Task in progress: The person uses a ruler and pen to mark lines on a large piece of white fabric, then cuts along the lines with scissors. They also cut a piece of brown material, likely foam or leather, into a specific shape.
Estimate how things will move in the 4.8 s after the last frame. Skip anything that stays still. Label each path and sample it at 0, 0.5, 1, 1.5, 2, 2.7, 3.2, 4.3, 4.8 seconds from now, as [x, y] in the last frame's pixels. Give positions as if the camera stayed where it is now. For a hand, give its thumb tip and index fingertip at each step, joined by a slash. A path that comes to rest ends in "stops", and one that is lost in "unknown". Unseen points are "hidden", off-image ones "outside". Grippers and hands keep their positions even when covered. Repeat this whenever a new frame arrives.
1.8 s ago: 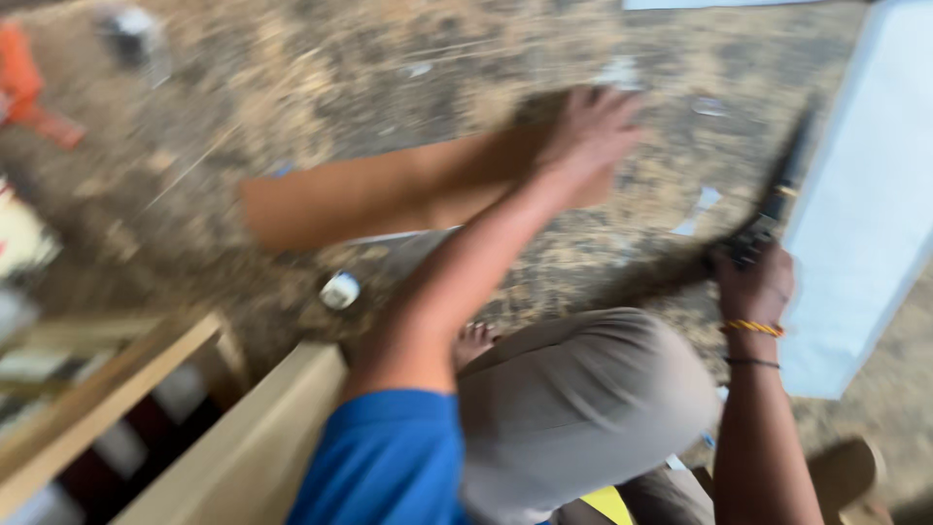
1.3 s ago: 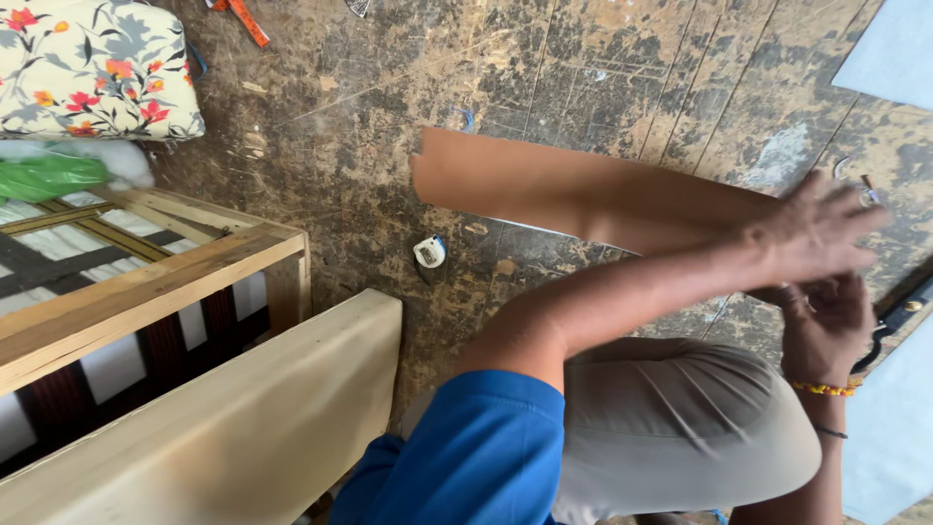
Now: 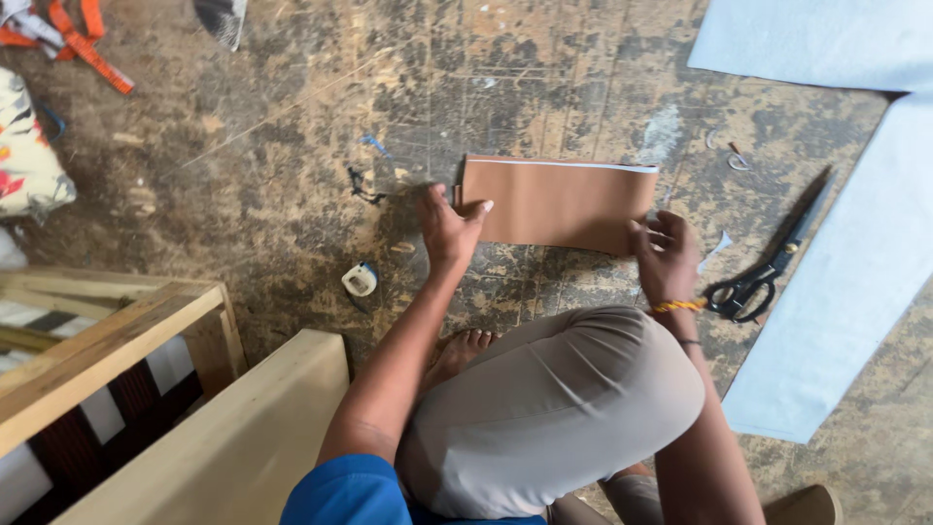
brown leather strip: [557, 204] [551, 206] [568, 167] [510, 150] [176, 127] [236, 144] [236, 144] hidden hidden
black tailor's scissors: [777, 260] [777, 260] [777, 260] [777, 260] [777, 260] [798, 252] [732, 251] [817, 415] [822, 456]
large white fabric sheet: [831, 51] [831, 51] [831, 51] [831, 51] [831, 51] [831, 51] [831, 51] [831, 51] outside
left hand: [487, 202]/[445, 187] [501, 210]/[481, 193] [554, 180]/[547, 196] [477, 152]/[475, 146] [227, 175]/[219, 180] [360, 245]/[353, 235] [430, 196]/[427, 174] [644, 106]/[675, 17] [645, 60]/[671, 18]
right hand: [633, 228]/[655, 218] [602, 215]/[614, 211] [551, 228]/[564, 197] [623, 205]/[623, 179] [724, 271]/[733, 256] [700, 270]/[747, 273] [656, 281]/[669, 274] [733, 379]/[734, 397] [734, 411]/[740, 430]

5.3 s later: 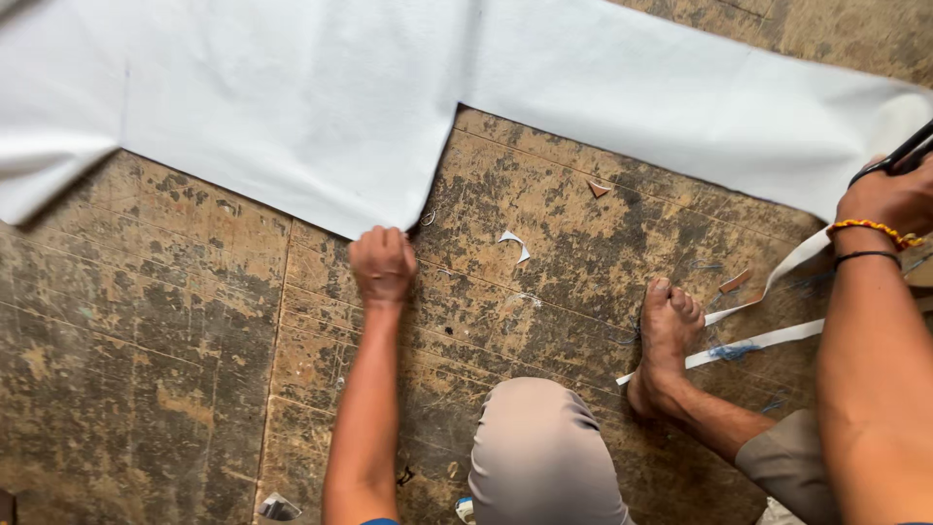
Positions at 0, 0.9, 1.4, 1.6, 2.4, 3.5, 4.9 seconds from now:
black tailor's scissors: [907, 152] [475, 152] [481, 129] [484, 119] [612, 72] [720, 88] [720, 88]
large white fabric sheet: [284, 102] [283, 89] [283, 89] [283, 89] [283, 89] [337, 120] hidden
small white and brown fabric offcut: hidden hidden hidden hidden [730, 99] [740, 149] [740, 149]
left hand: [393, 229]/[392, 247] [400, 241]/[320, 251] [403, 238]/[322, 247] [404, 237]/[321, 245] [406, 243]/[332, 252] [507, 46]/[483, 11] unknown
right hand: [887, 155]/[903, 149] [448, 185]/[447, 209] [454, 154]/[458, 187] [453, 139]/[465, 175] [593, 80]/[584, 109] [639, 130]/[661, 106] unknown

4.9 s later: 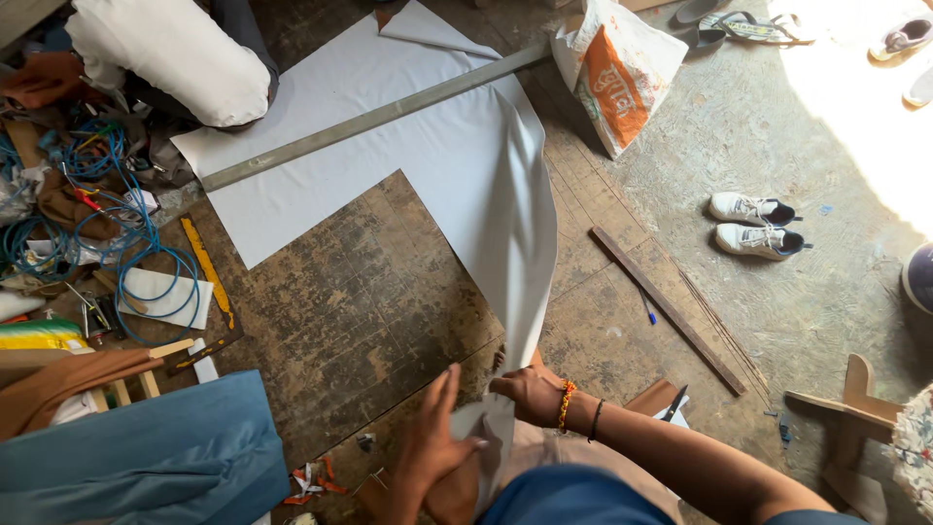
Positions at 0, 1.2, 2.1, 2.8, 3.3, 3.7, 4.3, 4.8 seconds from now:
large white fabric sheet: [423, 146] [389, 117] [349, 105] [361, 127] stops
left hand: [480, 443]/[451, 371] [404, 310]/[398, 311] [402, 30]/outside [463, 210]/[464, 230] [526, 311]/[536, 323] [539, 389]/[542, 391] outside outside
right hand: [509, 403]/[491, 392] [484, 161]/[491, 163] [535, 91]/[547, 97] [509, 59]/[519, 61] [483, 157]/[493, 147] [419, 298]/[415, 288] outside outside

